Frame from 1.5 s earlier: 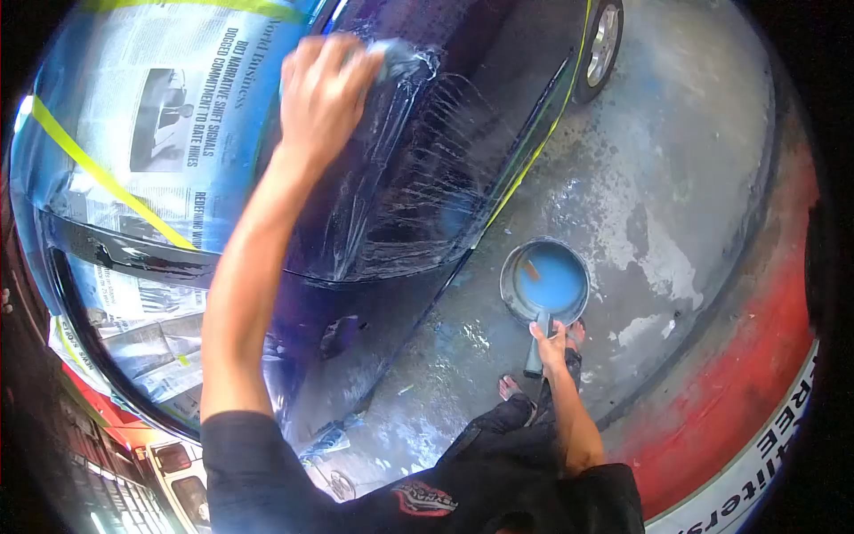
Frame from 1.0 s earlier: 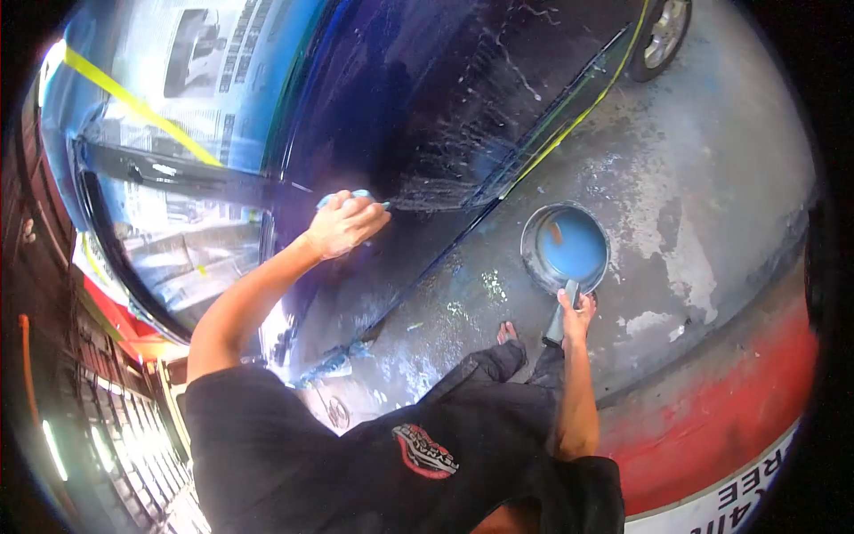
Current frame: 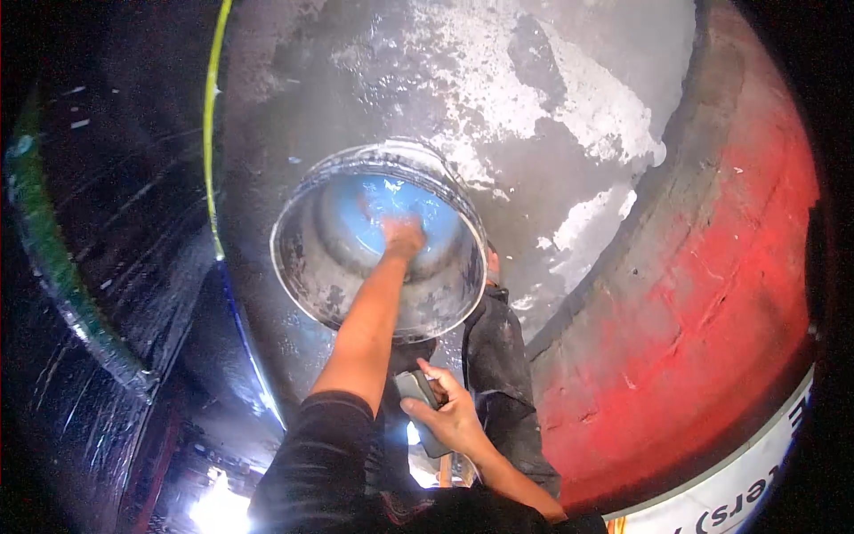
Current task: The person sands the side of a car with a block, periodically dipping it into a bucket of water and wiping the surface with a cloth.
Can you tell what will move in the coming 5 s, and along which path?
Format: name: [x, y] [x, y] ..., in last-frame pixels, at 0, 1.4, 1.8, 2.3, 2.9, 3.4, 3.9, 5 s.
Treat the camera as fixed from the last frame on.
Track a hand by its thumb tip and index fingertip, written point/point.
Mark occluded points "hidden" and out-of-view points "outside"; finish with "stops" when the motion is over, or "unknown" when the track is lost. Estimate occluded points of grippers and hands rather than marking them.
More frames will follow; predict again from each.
black and yellow sanding block: [423, 411] outside hidden hidden hidden hidden [165, 522] hidden
right hand: [402, 404]/[416, 364] outside/[337, 502] unknown

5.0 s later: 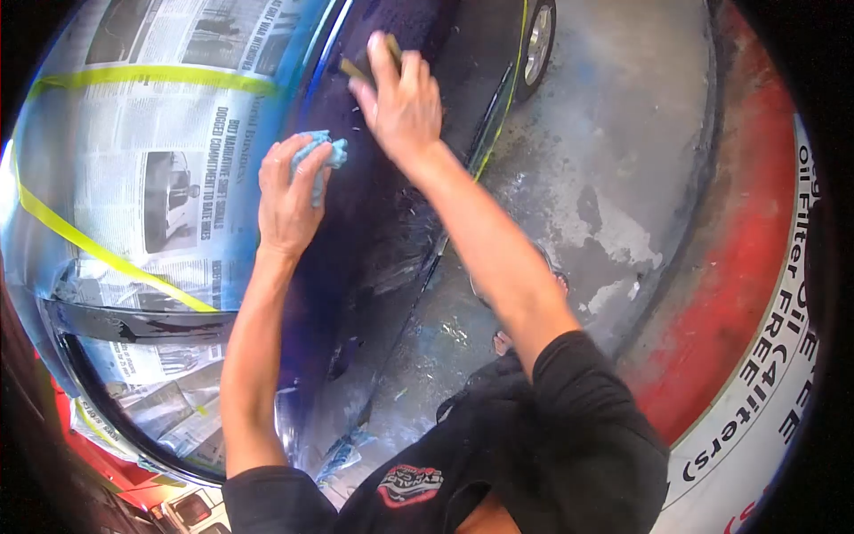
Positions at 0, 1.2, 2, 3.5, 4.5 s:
light blue cloth: [318, 158] [300, 146] [299, 147] [307, 147] [309, 145]
black and yellow sanding block: [372, 67] [370, 52] [358, 135] [423, 39] [411, 71]
left hand: [319, 175]/[325, 150] [305, 156]/[306, 131] [308, 159]/[307, 133] [318, 152]/[322, 128] [318, 158]/[322, 134]
right hand: [352, 89]/[374, 37] [362, 74]/[385, 22] [344, 166]/[362, 112] [408, 57]/[447, 21] [394, 90]/[432, 54]

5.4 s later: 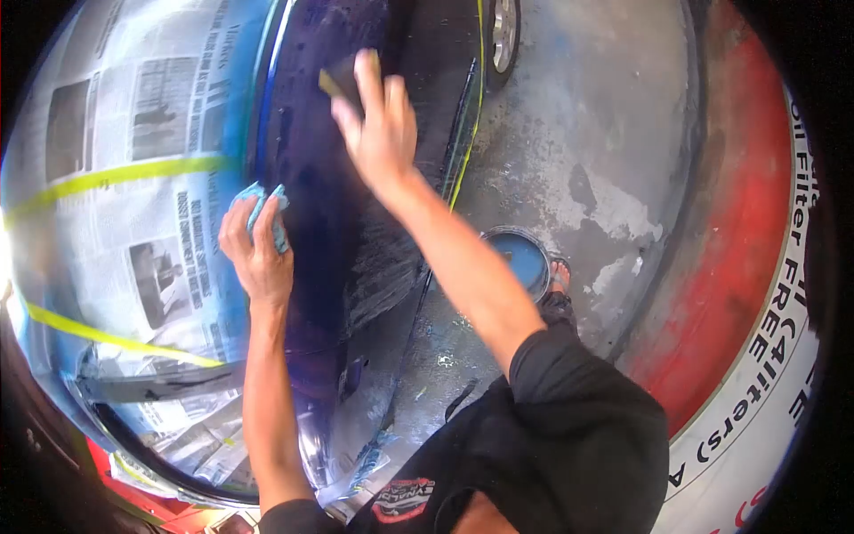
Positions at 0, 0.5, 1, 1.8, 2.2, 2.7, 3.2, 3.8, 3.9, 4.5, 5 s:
black and yellow sanding block: [348, 81] [305, 110] [299, 177] [318, 25] [345, 7] [329, 44] [308, 65] [321, 117] [325, 45] [334, 87] [351, 145]
left hand: [273, 220]/[274, 197] [259, 224]/[257, 201] [261, 220]/[253, 201] [265, 225]/[262, 197] stops
right hand: [334, 109]/[363, 57] [298, 135]/[312, 84] [299, 204]/[297, 155] [307, 50]/outside [330, 25]/outside [316, 65]/[345, 15] [297, 92]/[315, 33] [316, 143]/[326, 85] [318, 70]/[338, 18] [322, 113]/[352, 57] [335, 166]/[364, 112]

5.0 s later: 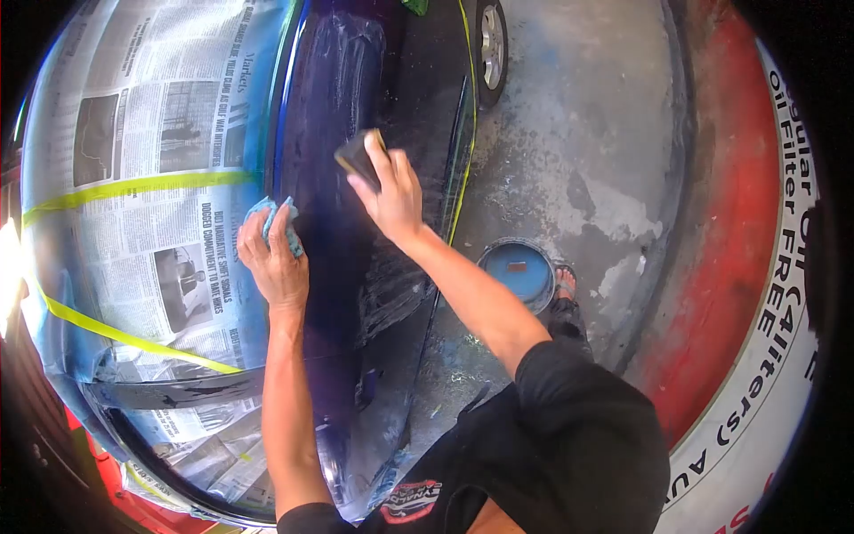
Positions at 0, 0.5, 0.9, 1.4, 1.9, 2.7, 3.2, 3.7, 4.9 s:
black and yellow sanding block: [359, 159] [369, 136] [367, 168] [360, 172] [370, 107] [337, 225] [340, 215] [354, 164] [347, 153]
right hand: [345, 180]/[369, 129] [359, 152]/[388, 105] [353, 183]/[379, 137] [352, 183]/[374, 136] [362, 125]/[389, 83] [333, 238]/[334, 196] [340, 238]/[345, 197] [349, 185]/[369, 137] [342, 182]/[353, 134]

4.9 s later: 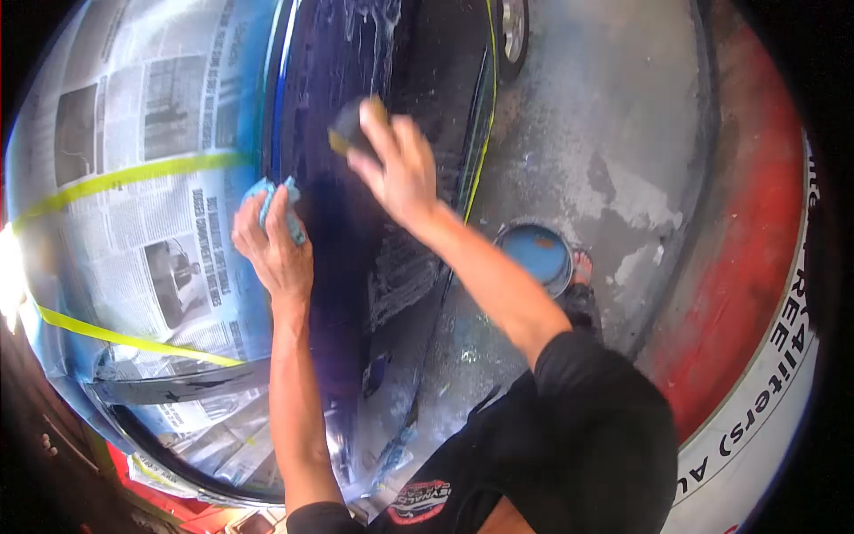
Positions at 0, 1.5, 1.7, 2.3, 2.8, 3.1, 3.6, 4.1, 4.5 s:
black and yellow sanding block: [355, 128] [318, 107] [322, 77] [319, 188] [305, 136] [321, 206] [316, 132] [310, 59] [323, 45]
left hand: [286, 213]/[280, 186] [284, 221]/[280, 189] [283, 221]/[277, 193] [279, 215]/[258, 196] [279, 216]/[253, 199] [280, 218]/[252, 200] [284, 214]/[259, 193] [286, 214]/[264, 191] [289, 210]/[269, 189]
right hand: [349, 160]/[361, 108] [321, 134]/[322, 80] [313, 120]/[324, 63] [325, 210]/[312, 166] [311, 163]/[306, 113] [324, 227]/[314, 185] [322, 160]/[315, 105] [308, 85]/[315, 30] [318, 71]/[331, 14]

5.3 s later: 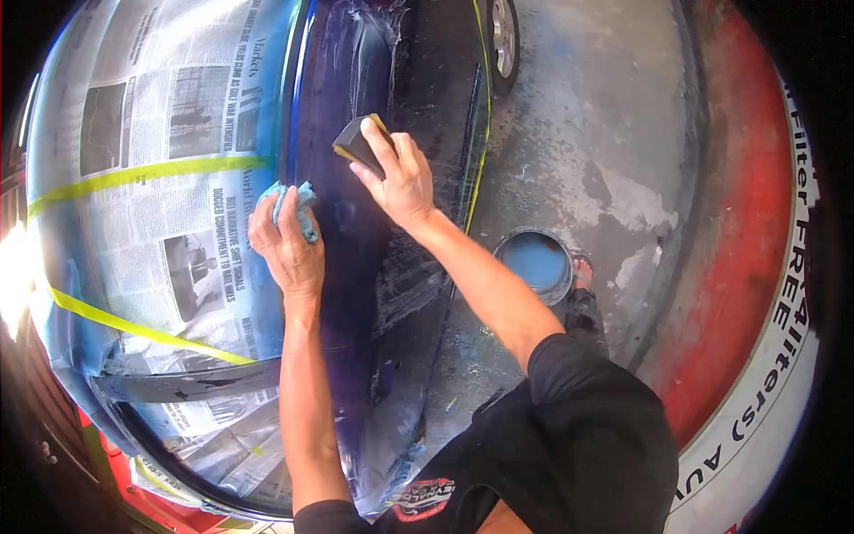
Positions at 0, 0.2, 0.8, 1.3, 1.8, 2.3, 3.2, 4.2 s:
black and yellow sanding block: [360, 144] [381, 24] [369, 124] [388, 154] [382, 158] [362, 180] [376, 177] [332, 105]
left hand: [304, 213]/[292, 187] [303, 210]/[292, 185] [302, 210]/[292, 186] [302, 210]/[292, 185] [302, 211]/[292, 185] [300, 213]/[293, 188] [297, 213]/[287, 188] [292, 215]/[271, 193]
right hand: [353, 169]/[365, 120] [374, 27]/outside [359, 152]/[382, 102] [375, 164]/[402, 116] [373, 179]/[394, 134] [362, 207]/[373, 161] [368, 204]/[389, 157] [332, 128]/[337, 91]

